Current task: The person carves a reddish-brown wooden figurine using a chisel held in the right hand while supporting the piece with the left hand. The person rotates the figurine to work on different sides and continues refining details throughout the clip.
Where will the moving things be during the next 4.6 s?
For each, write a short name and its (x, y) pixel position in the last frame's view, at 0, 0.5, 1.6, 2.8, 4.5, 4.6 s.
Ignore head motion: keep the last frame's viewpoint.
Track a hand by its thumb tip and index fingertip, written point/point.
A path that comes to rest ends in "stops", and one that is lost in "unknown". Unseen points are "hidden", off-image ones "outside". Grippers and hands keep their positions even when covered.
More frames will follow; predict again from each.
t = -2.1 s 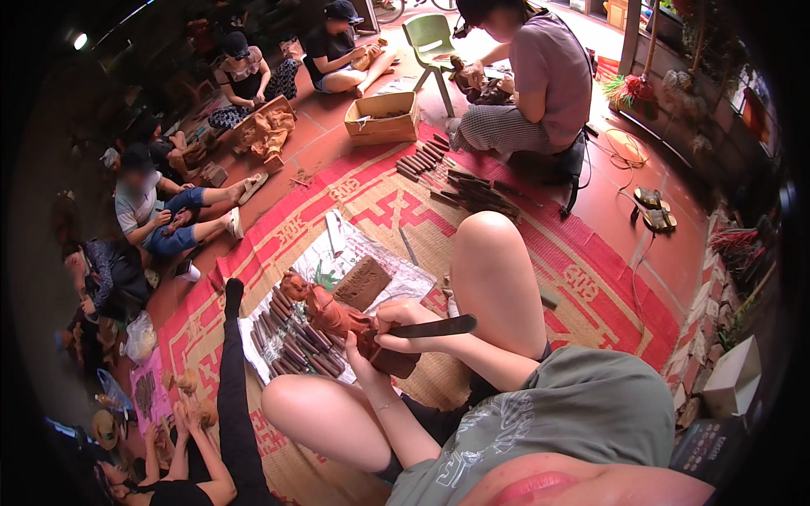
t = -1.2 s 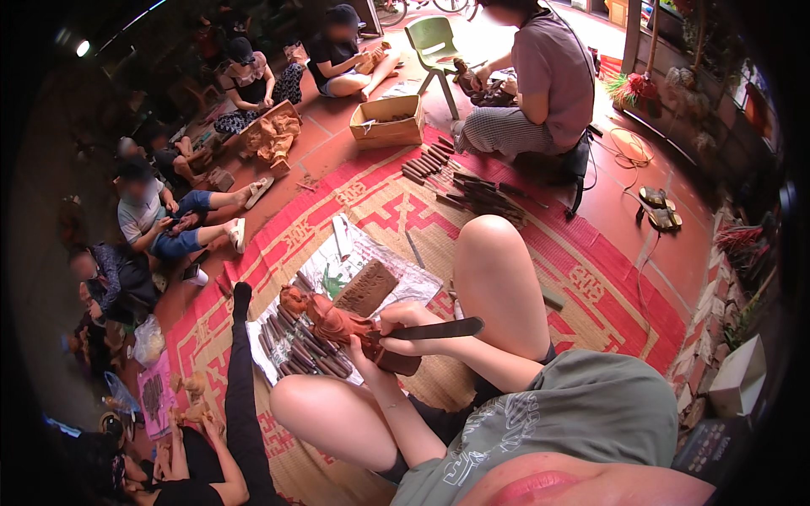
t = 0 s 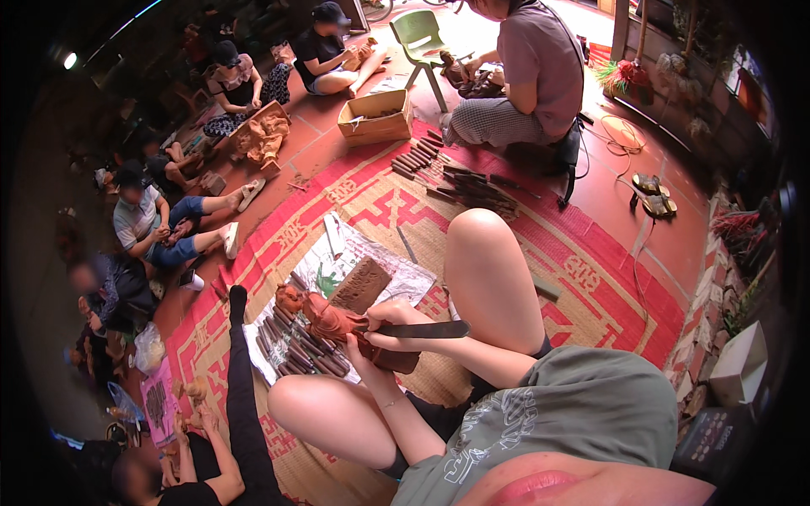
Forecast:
reddish-brown wooden figurine: (342, 325) (343, 325) (353, 316) (356, 314) hidden hidden
long flat dark metal chisel: (419, 330) (419, 331) (425, 327) (435, 308) (423, 317) (423, 315)
left hand: (345, 336)/(352, 319) (349, 335)/(354, 320) (346, 331)/(366, 314) (351, 329)/(372, 314) unknown
right hand: (372, 338)/(380, 332) (377, 340)/(385, 333) (380, 331)/(388, 323) (385, 321)/(393, 316) (373, 322)/(382, 317) (373, 321)/(383, 317)

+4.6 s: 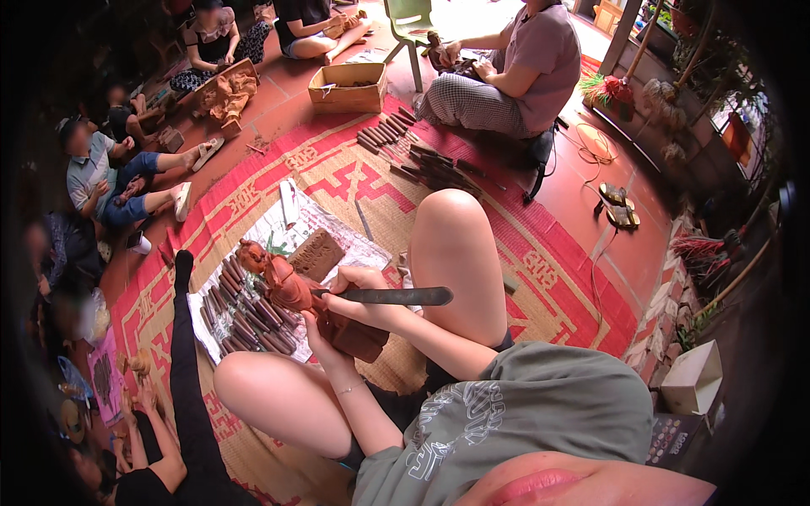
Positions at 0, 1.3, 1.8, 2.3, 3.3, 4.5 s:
right hand: (330, 298)/(340, 294) (334, 297)/(350, 295) (330, 299)/(344, 298) (328, 300)/(344, 298) (330, 307)/(342, 300) (345, 301)/(359, 299)

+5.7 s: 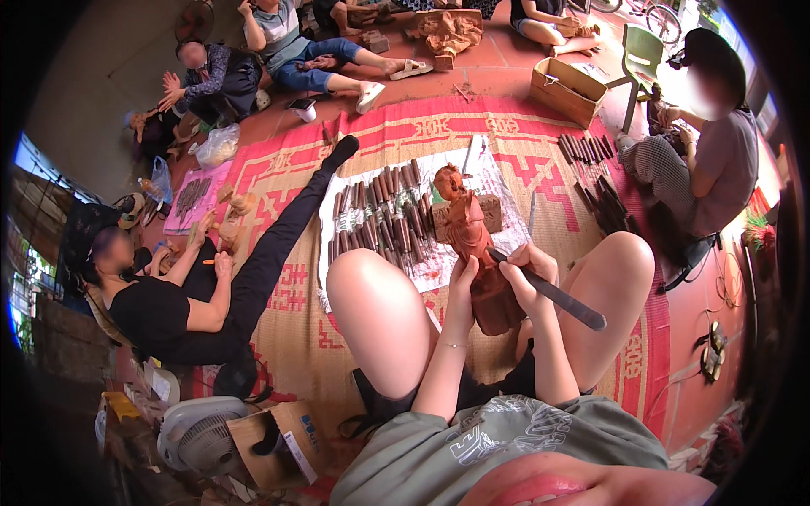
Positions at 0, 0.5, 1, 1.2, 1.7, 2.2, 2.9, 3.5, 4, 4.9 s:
reddish-brown wooden figurine: (475, 243) (477, 244) (473, 245) (471, 246) (465, 247) (466, 242) (469, 246) (454, 245) (452, 247) (467, 246)
left hand: (469, 253)/(481, 244) (469, 254)/(482, 244) (466, 255)/(477, 246) (464, 254)/(476, 246) (460, 256)/(471, 247) (456, 254)/(473, 247) stops

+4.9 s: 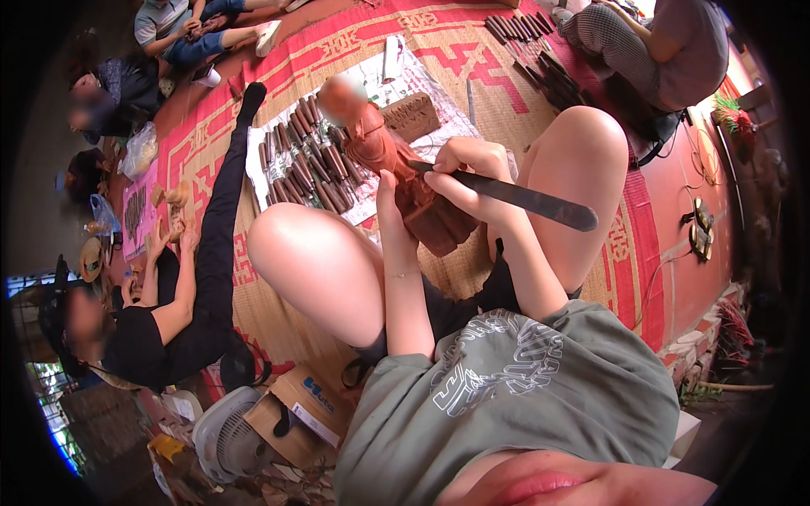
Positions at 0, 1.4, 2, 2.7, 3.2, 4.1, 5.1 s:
long flat dark metal chisel: (501, 191) (496, 189) (502, 184) (502, 182) (509, 173) (502, 182) (513, 171)
left hand: (374, 172)/(414, 157) (373, 171)/(411, 158) (381, 171)/(407, 159) (389, 168)/(407, 158) (394, 162)/(410, 153) stops
right hand: (433, 178)/(448, 172) (430, 176)/(446, 173) (435, 177)/(450, 173) (439, 172)/(453, 173) (449, 171)/(461, 170) (440, 171)/(453, 169) (449, 170)/(463, 171)

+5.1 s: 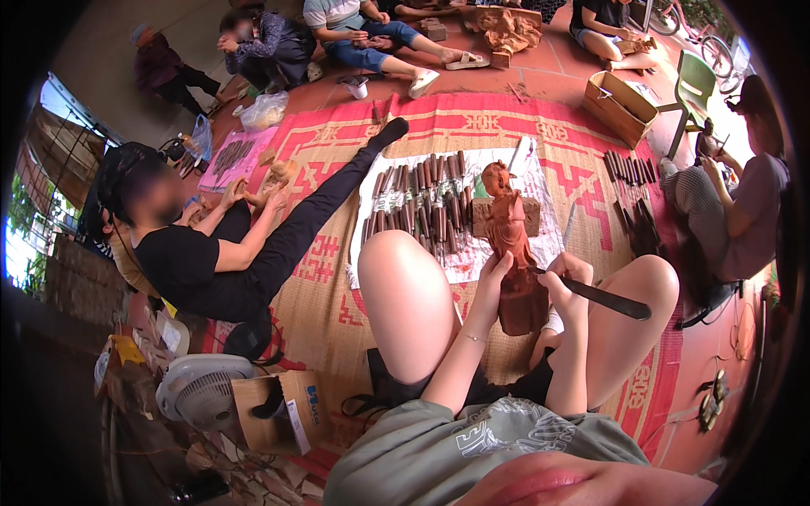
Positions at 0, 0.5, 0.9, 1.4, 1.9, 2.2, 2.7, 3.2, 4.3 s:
long flat dark metal chisel: (591, 292) (579, 293) (587, 295) (591, 294) (579, 296) (570, 296) (579, 302) stops
left hand: (506, 251)/(516, 247) (506, 250)/(519, 247) (503, 249)/(517, 248) (503, 252)/(518, 248) (492, 248)/(517, 251) (492, 248)/(518, 253) (494, 248)/(511, 248) (488, 245)/(511, 245) (497, 250)/(515, 245)
right hand: (545, 272)/(555, 277) (540, 271)/(549, 274) (538, 271)/(548, 276) (547, 271)/(553, 277) (536, 268)/(549, 269) (529, 263)/(541, 268) (535, 267)/(546, 270) (538, 263)/(548, 268) (534, 256)/(543, 263)

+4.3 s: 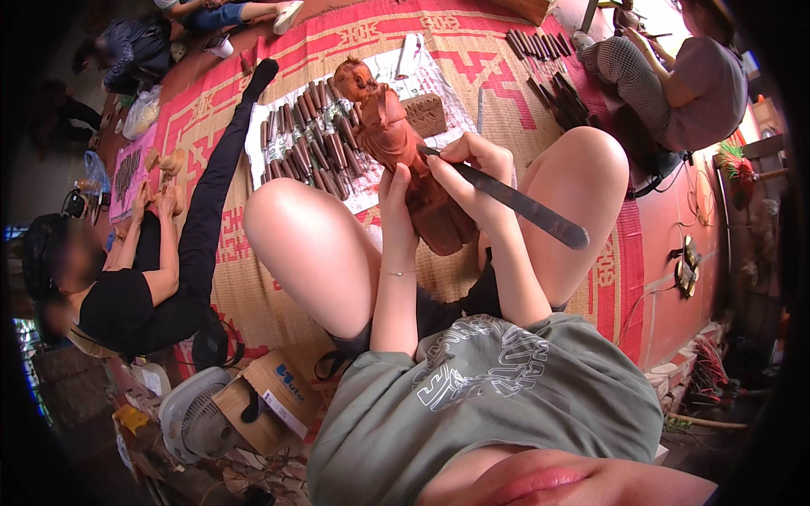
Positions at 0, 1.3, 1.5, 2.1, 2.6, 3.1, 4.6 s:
long flat dark metal chisel: (504, 195) (520, 192) (516, 191) (517, 190) (518, 193) (509, 198) (532, 196)
left hand: (390, 165)/(413, 152) (398, 163)/(407, 150) (396, 163)/(407, 150) (395, 161)/(407, 148) (387, 163)/(411, 154) (392, 161)/(418, 156) (407, 172)/(389, 150)
right hand: (435, 161)/(449, 166) (452, 173)/(462, 174) (449, 173)/(458, 175) (449, 172)/(460, 174) (452, 178)/(462, 178) (443, 169)/(455, 168) (462, 177)/(472, 181)

